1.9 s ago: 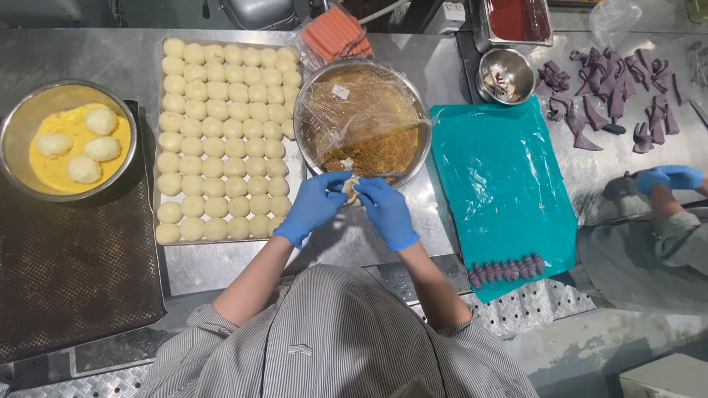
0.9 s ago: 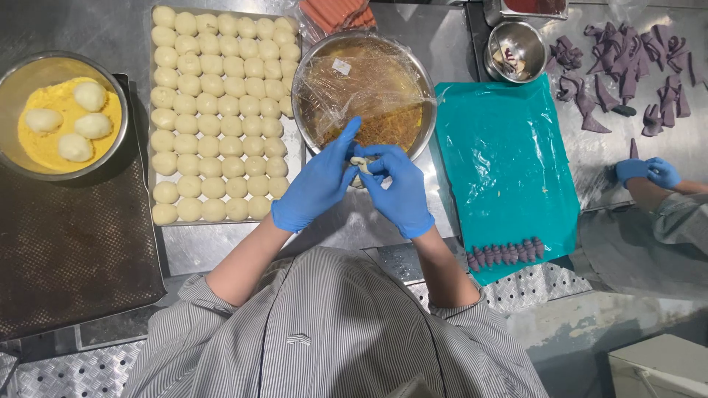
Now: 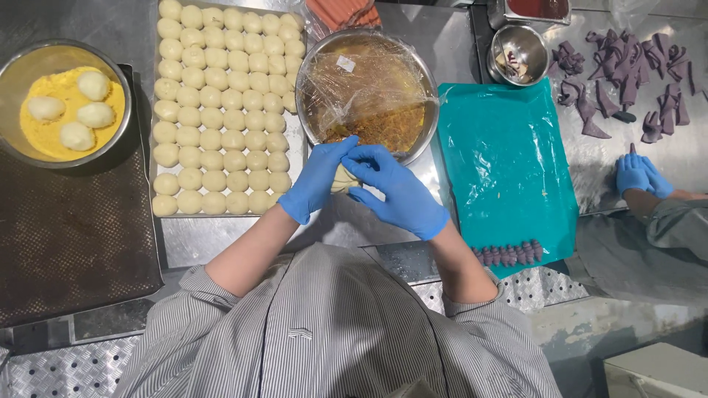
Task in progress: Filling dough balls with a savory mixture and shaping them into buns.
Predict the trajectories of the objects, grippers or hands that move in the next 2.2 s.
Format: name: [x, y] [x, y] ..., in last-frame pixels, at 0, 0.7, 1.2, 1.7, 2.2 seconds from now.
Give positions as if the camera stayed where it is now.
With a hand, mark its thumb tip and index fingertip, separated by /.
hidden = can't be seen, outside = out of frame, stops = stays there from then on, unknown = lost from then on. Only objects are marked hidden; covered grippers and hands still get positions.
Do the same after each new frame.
pale dough bun: [345, 177] [343, 158] [329, 138] [337, 157] [299, 181]
left hand: [352, 137]/[369, 152] [329, 129]/[354, 126] [305, 120]/[324, 111] [322, 140]/[334, 125] [274, 166]/[300, 152]
right hand: [354, 190]/[342, 165] [353, 164]/[346, 139] [343, 178]/[362, 133] [360, 166]/[351, 166] [281, 190]/[277, 161]

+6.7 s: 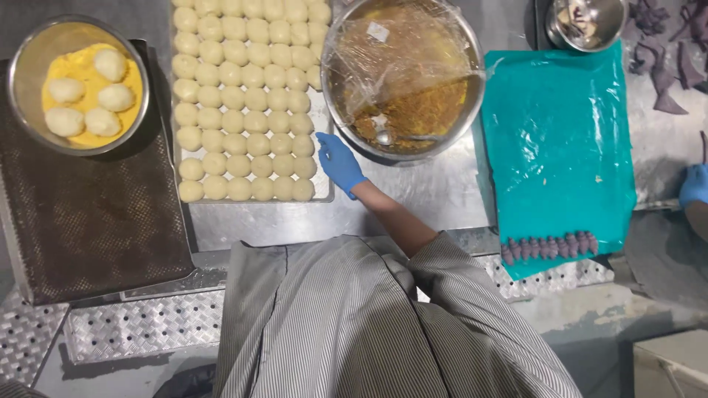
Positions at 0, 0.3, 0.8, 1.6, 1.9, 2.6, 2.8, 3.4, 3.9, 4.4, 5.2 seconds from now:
pale dough bun: [301, 124] [301, 124] [297, 133] [376, 184] [379, 180] [382, 183] [385, 189] [383, 184] [385, 177] [376, 195] [400, 205]
right hand: [320, 149]/[317, 134] [313, 132]/[318, 120] [293, 143]/[303, 139] [387, 183]/[391, 172] [382, 206]/[380, 186] [390, 189]/[389, 163] [389, 197]/[386, 170] [377, 218]/[381, 193] [375, 205]/[378, 183] [370, 193]/[380, 168] [387, 186]/[395, 175]

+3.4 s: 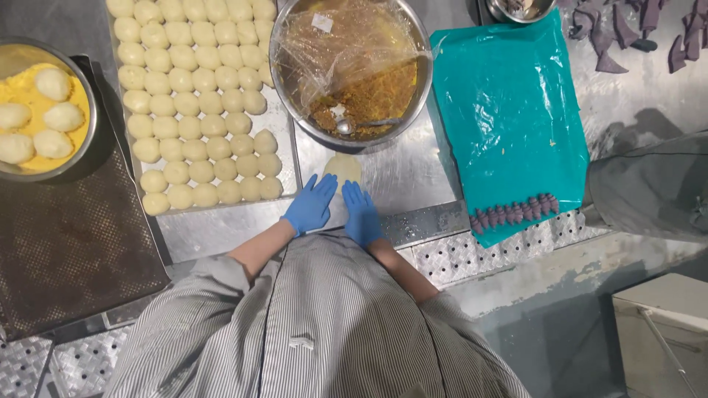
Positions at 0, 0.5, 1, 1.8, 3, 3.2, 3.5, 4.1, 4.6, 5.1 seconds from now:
pale dough bun: [343, 174] [344, 167] [338, 186] [358, 189] [351, 195] [333, 175] [282, 148] [272, 146] [268, 146] [300, 126]
metal spoon: [366, 125] [366, 125] [366, 125] [366, 125] [366, 125] [366, 125] [366, 125] [360, 141] [344, 127] [364, 127]
left hand: [332, 204]/[336, 182] [328, 192]/[335, 176] [333, 178]/[335, 161] [346, 172]/[348, 161] [331, 198]/[355, 171] [315, 177]/[332, 161] [272, 161]/[280, 143] [257, 161]/[271, 144] [249, 156]/[268, 134] [282, 122]/[301, 109]
right hand: [345, 211]/[345, 186] [341, 198]/[342, 177] [335, 187]/[341, 162] [348, 176]/[355, 165] [347, 159]/[349, 143] [385, 122]/[377, 109] [418, 89]/[426, 78] [375, 142]/[379, 137] [349, 131]/[346, 128] [374, 134]/[369, 131]

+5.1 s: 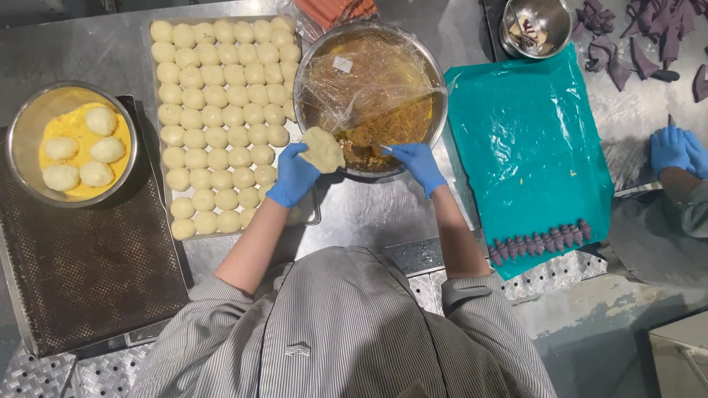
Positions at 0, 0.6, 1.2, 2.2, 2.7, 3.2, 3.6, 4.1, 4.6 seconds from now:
pale dough bun: [321, 149] [349, 122] [299, 124] [282, 134] [297, 144] [349, 127] [349, 128] [344, 136] [347, 155]
metal spoon: [382, 149] [363, 122] [350, 136] [376, 157] [366, 157] [354, 124] [359, 126] [385, 151] hidden
left hand: [303, 145]/[322, 133] [326, 124]/[346, 109] [276, 129]/[295, 108] [258, 141]/[273, 118] [275, 146]/[292, 128] [328, 124]/[345, 107] [332, 125]/[349, 109] [335, 131]/[342, 113] [340, 153]/[347, 132]
right hand: [391, 155]/[386, 153] [385, 156]/[384, 136] [358, 140]/[354, 129] [393, 166]/[387, 160] [383, 166]/[376, 159] [377, 159]/[375, 140] [382, 159]/[382, 140] [397, 158]/[397, 150] [372, 160]/[375, 150]

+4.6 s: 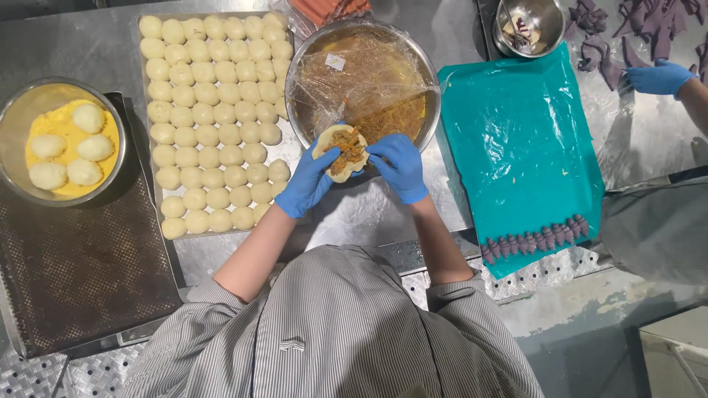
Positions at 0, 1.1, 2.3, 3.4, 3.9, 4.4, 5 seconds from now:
pale dough bun: [342, 151] [343, 169] [346, 164] [380, 173] [423, 183] [448, 195] [412, 184]
left hand: [335, 150]/[343, 128] [341, 164]/[352, 139] [336, 162]/[342, 151] [371, 166]/[380, 155] [426, 190]/[436, 164] [440, 198]/[466, 178] [417, 147]/[444, 161]
right hand: [367, 157]/[370, 147] [361, 164]/[359, 153] [361, 169]/[364, 147] [386, 178]/[386, 167] [430, 186]/[435, 178] [437, 198]/[444, 187] [427, 189]/[426, 172]

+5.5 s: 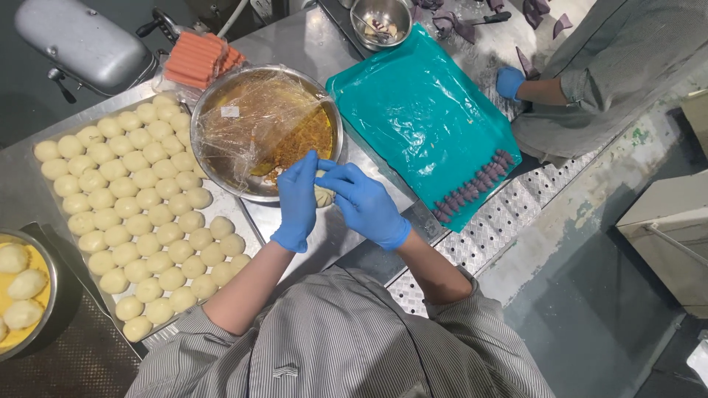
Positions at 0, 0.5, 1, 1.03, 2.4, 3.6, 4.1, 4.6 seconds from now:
pale dough bun: [323, 193] [325, 191] [319, 172] [324, 170] [217, 213] hidden outside outside
left hand: [317, 160]/[334, 172] [317, 154]/[336, 171] [307, 143]/[328, 151] [305, 141]/[328, 149] [180, 210]/[203, 189] outside [189, 208]/[191, 201] [225, 243]/[225, 239]
right hand: [335, 197]/[319, 177] [331, 198]/[320, 181] [333, 185]/[314, 168] [334, 183]/[316, 167] [239, 238]/[219, 228] [249, 230]/[239, 218] [261, 246]/[252, 237] [280, 242]/[271, 231]

